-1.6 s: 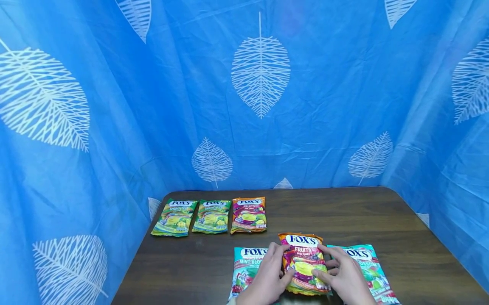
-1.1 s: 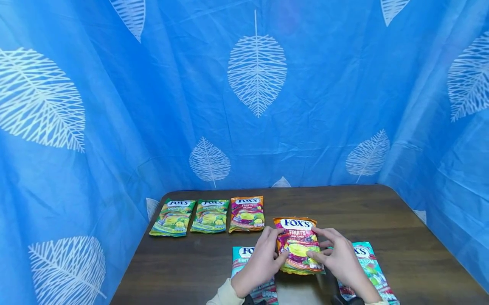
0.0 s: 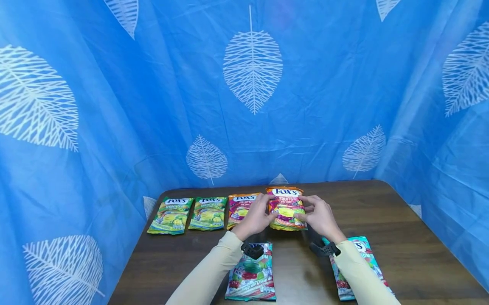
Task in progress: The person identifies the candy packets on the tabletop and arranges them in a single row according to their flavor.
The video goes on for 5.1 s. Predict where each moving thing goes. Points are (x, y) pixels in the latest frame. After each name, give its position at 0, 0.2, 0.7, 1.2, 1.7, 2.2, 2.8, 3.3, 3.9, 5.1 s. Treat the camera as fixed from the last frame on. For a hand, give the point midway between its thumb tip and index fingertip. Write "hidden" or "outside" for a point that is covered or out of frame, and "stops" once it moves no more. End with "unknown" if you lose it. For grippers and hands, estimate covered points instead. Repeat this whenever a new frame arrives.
left hand: (278, 205) (277, 203) (276, 204) (276, 205) (276, 205) (276, 205) (275, 207) (272, 204) (260, 218) (238, 257)
right hand: (299, 207) (297, 205) (295, 204) (295, 205) (295, 205) (295, 206) (295, 205) (296, 201) (287, 210) (281, 252)

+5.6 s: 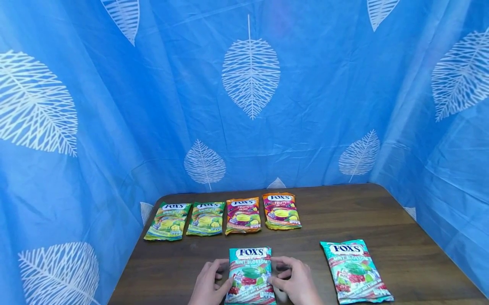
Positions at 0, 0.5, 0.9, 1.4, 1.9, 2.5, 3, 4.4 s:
teal Fox's Mint Blossom candy packet: (250, 276) (251, 276) (251, 277) (251, 277) (253, 276) (257, 275) (272, 262) (302, 225)
left hand: (234, 272) (238, 275) (240, 272) (241, 273) (242, 273) (248, 271) (266, 260) (295, 227)
right hand: (272, 270) (264, 277) (264, 276) (263, 276) (264, 276) (268, 273) (283, 261) (314, 226)

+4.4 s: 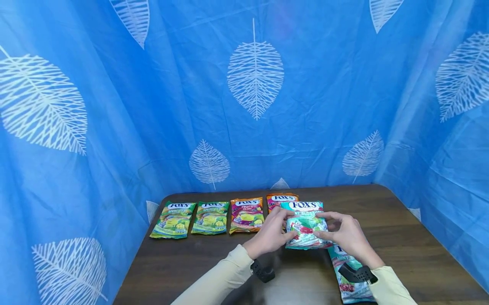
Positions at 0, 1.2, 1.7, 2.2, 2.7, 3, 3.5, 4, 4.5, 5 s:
teal Fox's Mint Blossom candy packet: (306, 225) (322, 209) (325, 210) stops
left hand: (298, 226) (316, 208) (319, 210) (317, 213) (318, 213) (317, 213) (319, 215) (327, 218) (338, 230) (336, 253)
right hand: (317, 225) (334, 210) (337, 210) (337, 211) (337, 212) (338, 212) (340, 212) (344, 212) (358, 217) (377, 243)

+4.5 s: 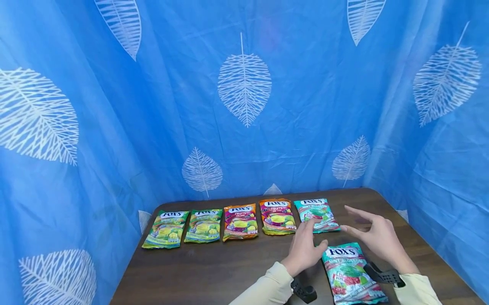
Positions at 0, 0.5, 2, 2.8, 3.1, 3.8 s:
teal Fox's Mint Blossom candy packet: (351, 274) (351, 274) (348, 272) (349, 268) (352, 254) (360, 223)
left hand: (328, 232) (327, 255) (338, 275) (340, 265) (341, 251) (353, 223)
right hand: (347, 219) (366, 244) (361, 269) (361, 264) (362, 248) (372, 218)

